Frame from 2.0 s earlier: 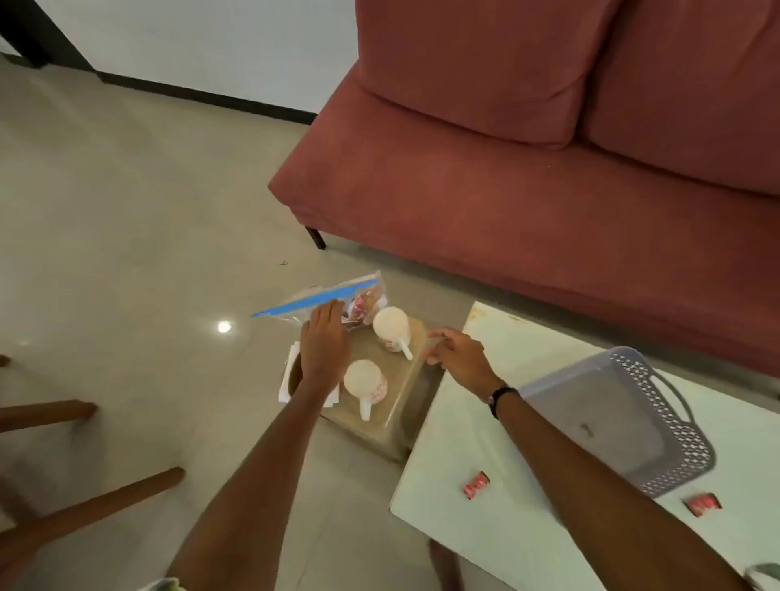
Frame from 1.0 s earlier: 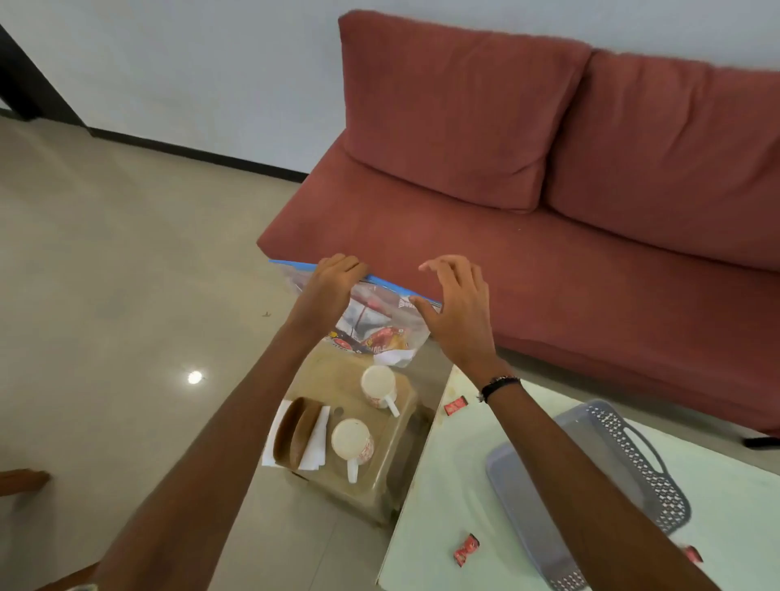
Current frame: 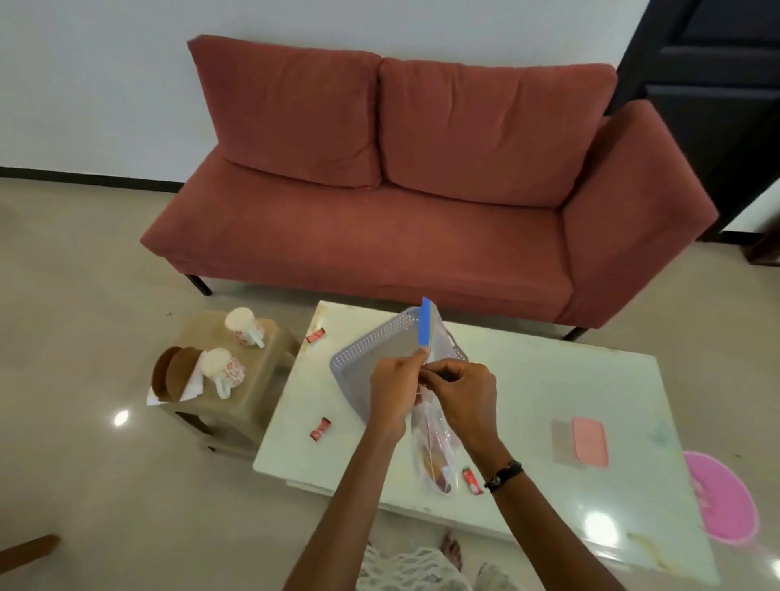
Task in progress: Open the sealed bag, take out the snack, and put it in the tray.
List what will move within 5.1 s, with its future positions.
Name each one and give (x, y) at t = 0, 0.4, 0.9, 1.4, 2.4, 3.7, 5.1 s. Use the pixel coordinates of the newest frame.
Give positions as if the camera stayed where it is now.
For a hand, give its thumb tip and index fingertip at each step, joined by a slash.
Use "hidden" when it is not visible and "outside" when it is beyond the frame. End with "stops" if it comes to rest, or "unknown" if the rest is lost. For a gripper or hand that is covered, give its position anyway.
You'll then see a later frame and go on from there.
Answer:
clear zip bag with blue seal: (433, 417) (437, 423) (437, 438) (419, 407) (404, 381) (407, 403) (400, 405)
left hand: (424, 346)/(435, 370) (420, 394)/(436, 398) (416, 407)/(435, 401) (403, 381)/(413, 372) (392, 358)/(403, 354) (404, 393)/(410, 395) (412, 408)/(413, 414)
right hand: (418, 371)/(416, 369) (429, 413)/(425, 415) (412, 429)/(423, 406) (407, 414)/(416, 386) (393, 389)/(402, 364) (417, 391)/(418, 379) (405, 408)/(410, 438)

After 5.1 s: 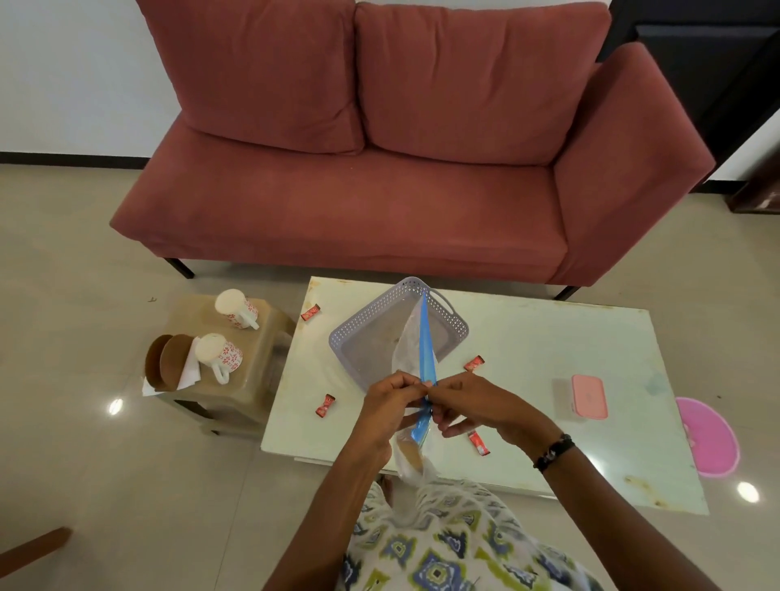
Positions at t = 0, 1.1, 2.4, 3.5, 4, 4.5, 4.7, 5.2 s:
clear zip bag with blue seal: (414, 380) (424, 390) (427, 385) (424, 361) (411, 371) (425, 384) stops
left hand: (426, 382)/(428, 388) (431, 404)/(438, 423) (429, 375)/(430, 393) (426, 360)/(432, 381) (397, 338)/(395, 353) (406, 347)/(411, 367) (408, 349)/(419, 362) (372, 348)/(372, 375)
right hand: (420, 383)/(428, 412) (436, 412)/(434, 433) (436, 367)/(438, 392) (434, 350)/(440, 345) (405, 361)/(420, 358) (446, 344)/(457, 356) (437, 342)/(449, 342) (471, 316)/(481, 335)

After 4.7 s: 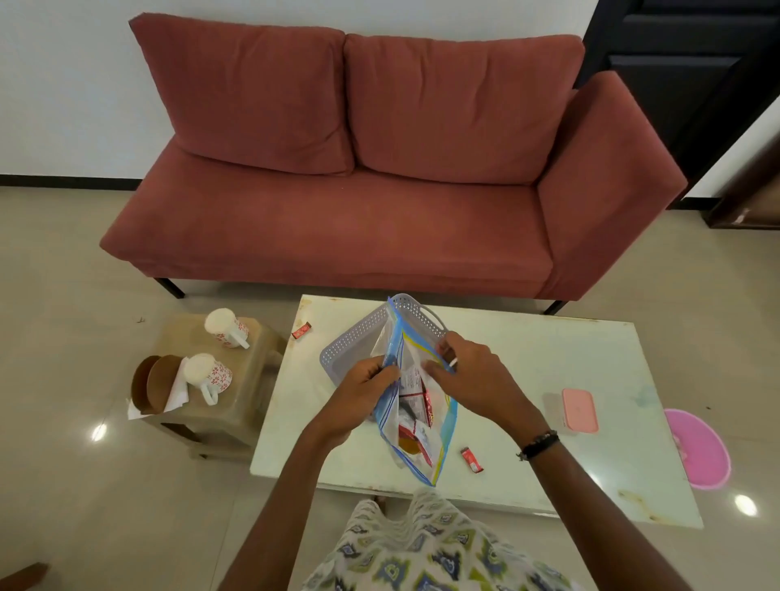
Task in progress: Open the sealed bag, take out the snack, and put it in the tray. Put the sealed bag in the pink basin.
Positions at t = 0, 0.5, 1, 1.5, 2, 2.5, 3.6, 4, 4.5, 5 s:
clear zip bag with blue seal: (416, 400) (410, 399) (390, 412) (403, 434) (378, 430) (346, 426) (377, 319) (392, 343) (393, 343) (388, 339)
salted peanuts packet: hidden hidden hidden (380, 388) (367, 394) (371, 370) (422, 296) (410, 311) (408, 309) (405, 304)
red and yellow snack packet: (416, 405) (408, 415) (382, 425) hidden hidden hidden (360, 316) (374, 337) stops
red and yellow snack packet: hidden hidden hidden hidden hidden hidden (366, 340) (378, 360) (380, 360) (372, 362)
left hand: (397, 365)/(407, 378) (361, 365)/(361, 391) (357, 372)/(359, 396) (359, 388)/(357, 409) (336, 385)/(332, 405) (326, 352)/(333, 365) (342, 316)/(348, 325) (357, 343)/(361, 349) (364, 340)/(370, 346) (356, 352)/(353, 354)
right hand: (425, 358)/(437, 357) (458, 331)/(468, 350) (399, 394)/(395, 393) (375, 402)/(380, 427) (375, 391)/(383, 403) (383, 365)/(377, 362) (416, 299)/(426, 292) (409, 309)/(415, 304) (417, 302)/(419, 303) (391, 352)/(387, 356)

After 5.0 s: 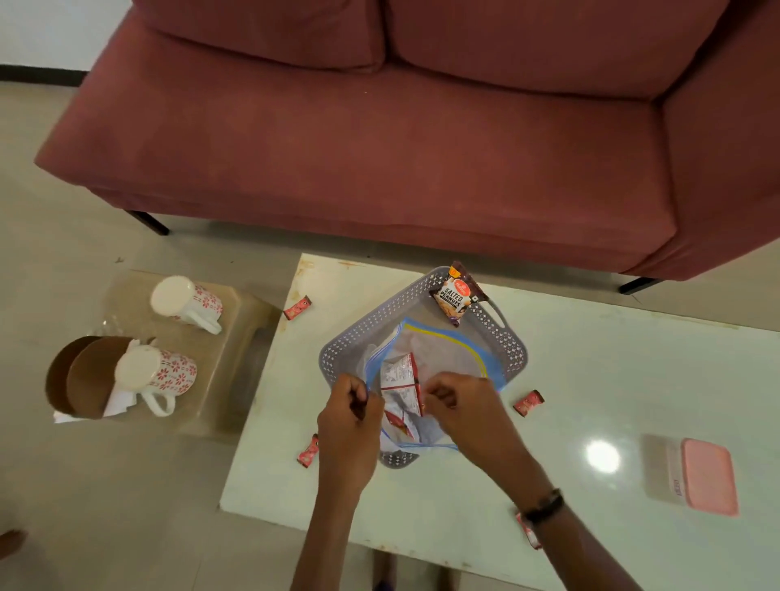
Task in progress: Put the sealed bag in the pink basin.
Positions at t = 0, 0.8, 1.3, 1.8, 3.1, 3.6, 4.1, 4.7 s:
clear zip bag with blue seal: (429, 380) (392, 408) (411, 408) (420, 404) (420, 391) (422, 392) (429, 385) (419, 395)
red and yellow snack packet: (401, 384) (397, 384) (407, 411) (394, 391) (480, 342) (486, 330) (488, 333) (483, 340)
red and yellow snack packet: (399, 423) (385, 421) hidden hidden (407, 406) (409, 399) (411, 395) (407, 403)
left hand: (371, 397)/(364, 408) (352, 408)/(342, 399) (362, 426)/(387, 406) (373, 414)/(372, 392) (390, 390)/(370, 359) (389, 402)/(371, 367) (385, 400)/(374, 356) (383, 413)/(373, 361)
right hand: (430, 396)/(424, 402) (433, 406)/(425, 409) (448, 420)/(434, 418) (399, 402)/(415, 370) (518, 327)/(529, 338) (498, 322)/(508, 316) (497, 323)/(508, 328) (438, 376)/(433, 379)

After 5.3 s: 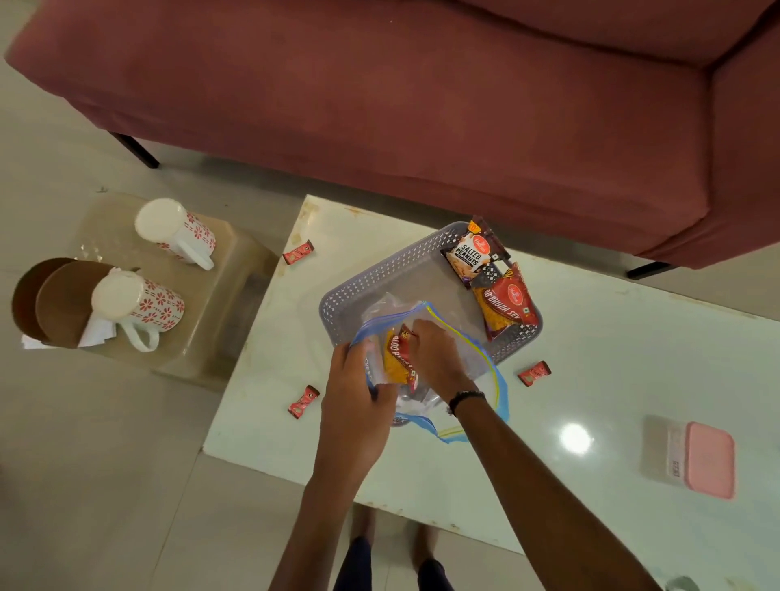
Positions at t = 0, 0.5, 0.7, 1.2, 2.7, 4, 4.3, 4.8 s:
clear zip bag with blue seal: (424, 369) (433, 357) (435, 361) (434, 351) (410, 326) hidden hidden hidden
red and yellow snack packet: (402, 357) (441, 360) (448, 357) (450, 339) (470, 294) hidden hidden hidden
left hand: (386, 372)/(376, 331) (383, 343)/(402, 317) (390, 343)/(401, 340) (393, 333)/(398, 336) (379, 344)/(382, 311) unknown
right hand: (416, 336)/(413, 344) (474, 333)/(459, 331) (479, 324)/(475, 332) (487, 295)/(487, 304) (486, 275)/(485, 257) unknown

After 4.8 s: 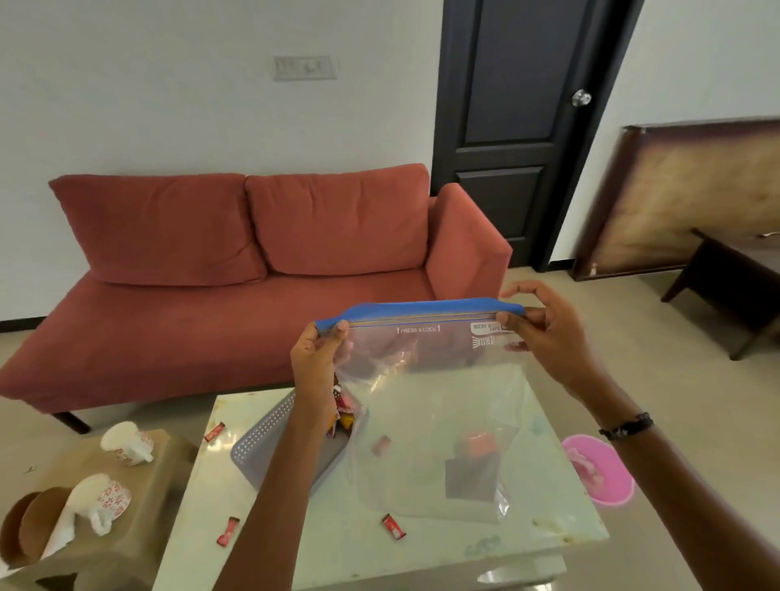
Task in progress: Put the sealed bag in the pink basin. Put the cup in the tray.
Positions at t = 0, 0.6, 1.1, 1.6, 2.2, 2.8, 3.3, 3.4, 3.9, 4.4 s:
clear zip bag with blue seal: (429, 405) (586, 387) (608, 426) (581, 458) (585, 452) (585, 452) hidden hidden hidden hidden
left hand: (345, 324)/(346, 322) (541, 371)/(544, 366) (601, 436)/(591, 427) (590, 456)/(588, 450) (570, 441)/(569, 435) (418, 448)/(420, 441) (307, 479)/(312, 473) (298, 479)/(302, 472) (221, 493)/(226, 484) (101, 525)/(83, 530)
right hand: (498, 314)/(503, 299) (626, 381)/(618, 341) (641, 441)/(618, 432) (595, 477)/(588, 474) (593, 448)/(595, 451) (447, 422)/(442, 429) (342, 441)/(341, 449) (330, 442)/(331, 449) (249, 454)/(247, 463) (156, 452)/(154, 449)

